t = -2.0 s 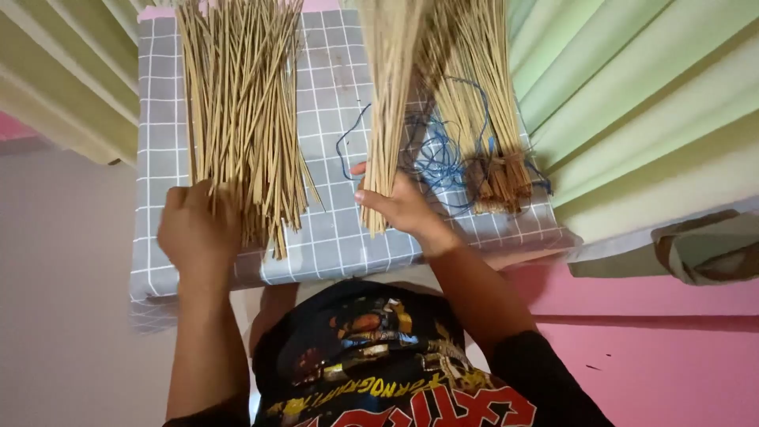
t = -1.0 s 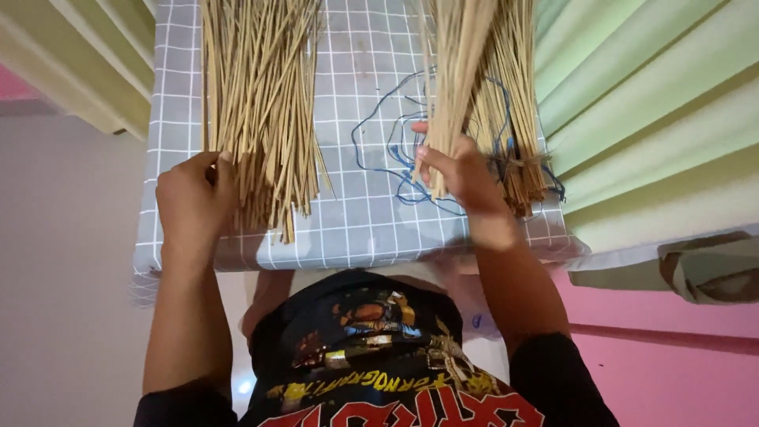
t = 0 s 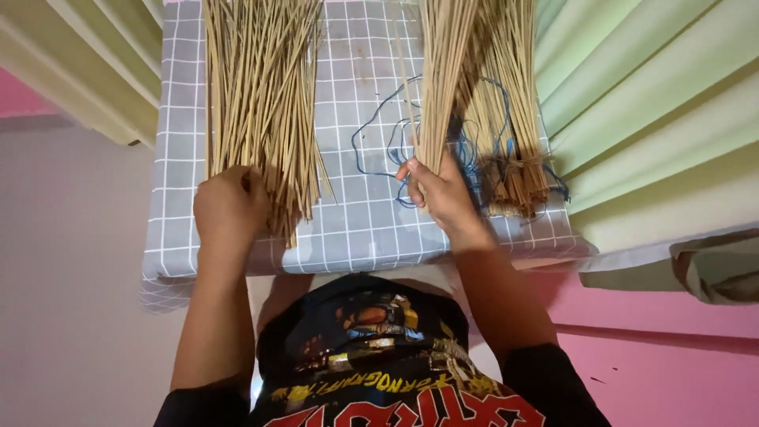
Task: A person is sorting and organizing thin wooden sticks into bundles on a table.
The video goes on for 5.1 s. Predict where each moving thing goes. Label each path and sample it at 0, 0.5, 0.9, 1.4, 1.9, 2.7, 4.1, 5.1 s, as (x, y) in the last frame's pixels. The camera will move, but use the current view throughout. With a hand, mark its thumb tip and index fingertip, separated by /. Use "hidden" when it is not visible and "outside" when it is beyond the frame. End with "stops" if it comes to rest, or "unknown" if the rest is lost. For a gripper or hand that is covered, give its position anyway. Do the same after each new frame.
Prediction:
handful of thin wooden sticks: (439, 95) (385, 109) (389, 108) (428, 89) (394, 94) (417, 99) (390, 104) (395, 107)
left hand: (255, 177)/(253, 182) (377, 218)/(372, 215) (358, 208)/(363, 210) (249, 164)/(242, 165) (376, 207)/(375, 201) (267, 174)/(259, 174) (362, 215)/(369, 209) (376, 202)/(378, 202)
right hand: (411, 160)/(410, 149) (358, 190)/(357, 185) (359, 182)/(360, 180) (407, 144)/(402, 147) (367, 171)/(375, 173) (385, 166)/(389, 165) (364, 175)/(369, 180) (373, 152)/(371, 157)

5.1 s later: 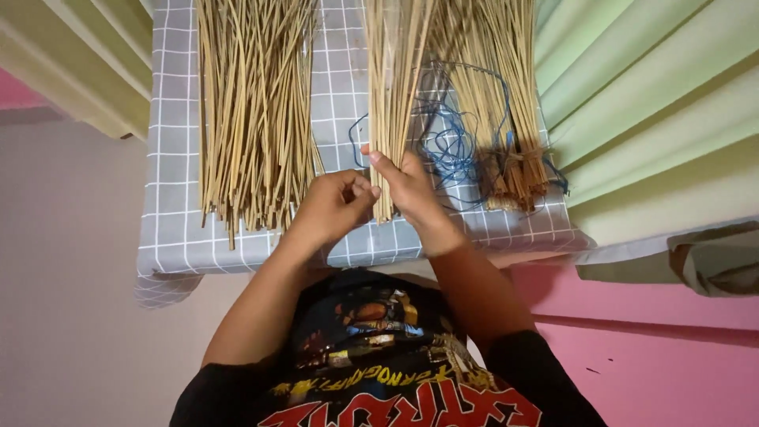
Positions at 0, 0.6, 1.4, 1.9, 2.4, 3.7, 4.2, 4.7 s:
handful of thin wooden sticks: (393, 101) (443, 94) (446, 91) (407, 86) (419, 76) (433, 97) (422, 95) (431, 96)
left hand: (374, 198)/(375, 198) (265, 165)/(263, 166) (261, 154)/(258, 156) (360, 205)/(366, 202) (356, 196)/(359, 183) (273, 158)/(274, 160) (369, 206)/(367, 204) (296, 169)/(297, 178)
right hand: (370, 147)/(368, 151) (404, 146)/(406, 137) (403, 148)/(403, 144) (359, 169)/(366, 163) (368, 163)/(374, 151) (396, 157)/(393, 156) (370, 167)/(374, 151) (389, 161)/(389, 161)

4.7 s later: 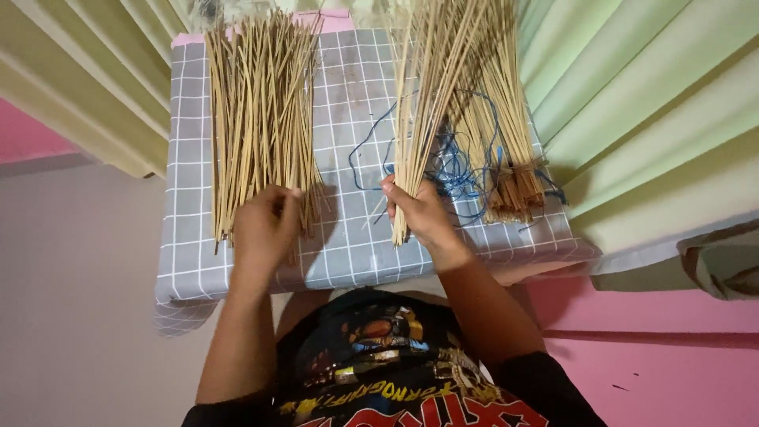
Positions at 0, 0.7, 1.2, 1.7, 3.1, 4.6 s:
handful of thin wooden sticks: (420, 121) (388, 123) (407, 119) (380, 129) (410, 122) (441, 116)
left hand: (297, 196)/(299, 204) (337, 220)/(343, 223) (222, 196)/(212, 194) (359, 233)/(365, 240) (294, 205)/(300, 202) (342, 167)/(345, 161)
right hand: (385, 183)/(385, 184) (366, 197)/(366, 196) (385, 184)/(383, 198) (357, 201)/(354, 200) (392, 181)/(381, 177) (410, 175)/(406, 170)

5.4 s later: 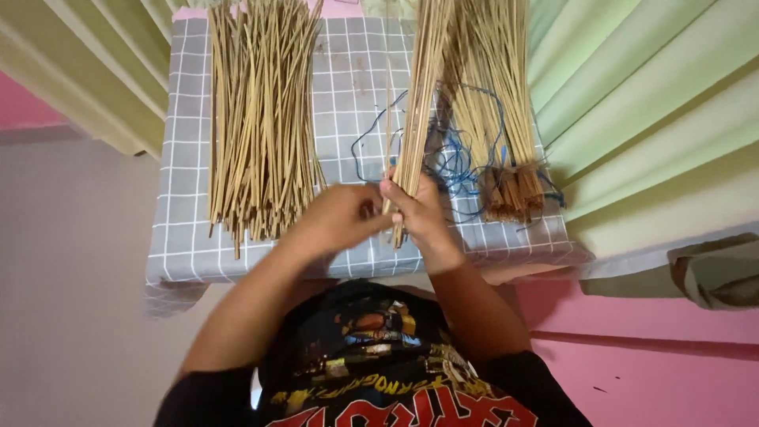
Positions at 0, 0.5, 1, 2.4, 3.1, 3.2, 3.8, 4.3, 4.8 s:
left hand: (395, 229)/(380, 222) (282, 173)/(288, 197) (313, 178)/(300, 177) (337, 215)/(343, 193) (323, 118)/(319, 105) (321, 115)/(321, 99) (298, 111)/(299, 107) (383, 224)/(386, 224) (305, 197)/(309, 195)

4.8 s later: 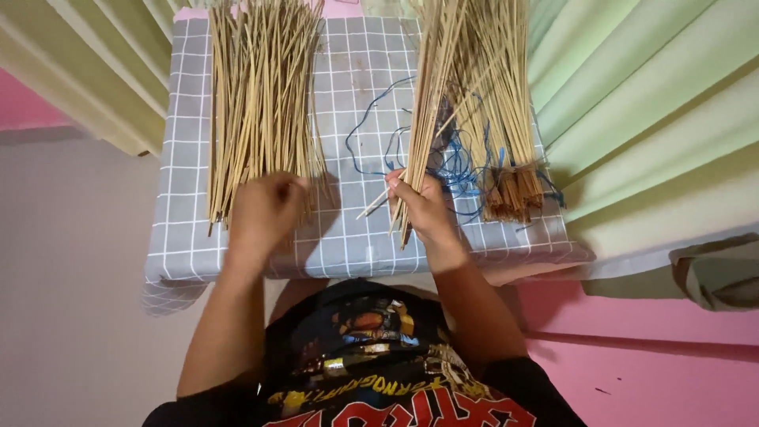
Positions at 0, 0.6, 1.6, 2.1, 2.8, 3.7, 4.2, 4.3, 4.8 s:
left hand: (304, 195)/(308, 194) (351, 201)/(354, 198) (365, 203)/(361, 207) (324, 192)/(327, 192) (385, 223)/(384, 234) (203, 160)/(201, 164) (391, 229)/(390, 224) (384, 231)/(390, 232) (220, 149)/(223, 158)

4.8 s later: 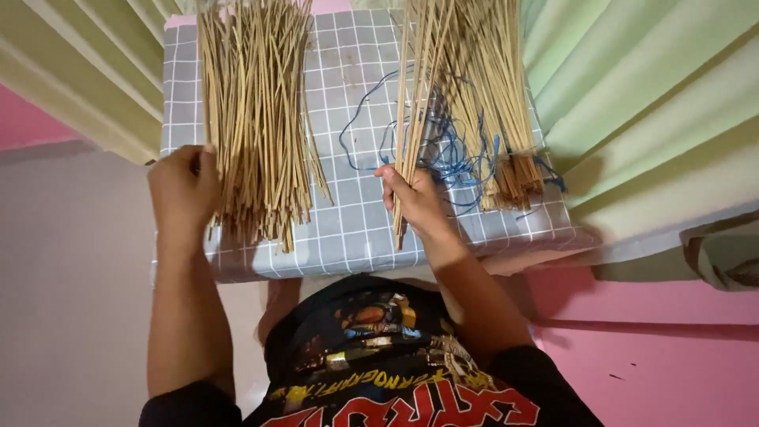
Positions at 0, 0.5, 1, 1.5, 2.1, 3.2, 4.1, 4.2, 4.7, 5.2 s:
left hand: (211, 155)/(215, 163) (308, 199)/(314, 198) (370, 226)/(376, 237) (200, 171)/(208, 182) (382, 227)/(378, 235) (266, 184)/(264, 188) (273, 181)/(284, 185) (229, 160)/(238, 168) (244, 181)/(246, 177) (341, 207)/(343, 215)
right hand: (387, 168)/(377, 176) (383, 172)/(377, 175) (378, 173)/(369, 178) (388, 168)/(376, 175) (379, 176)/(367, 179) (383, 172)/(369, 177) (383, 172)/(373, 188) (383, 172)/(374, 187) (375, 179)/(371, 187) (381, 174)/(371, 184)

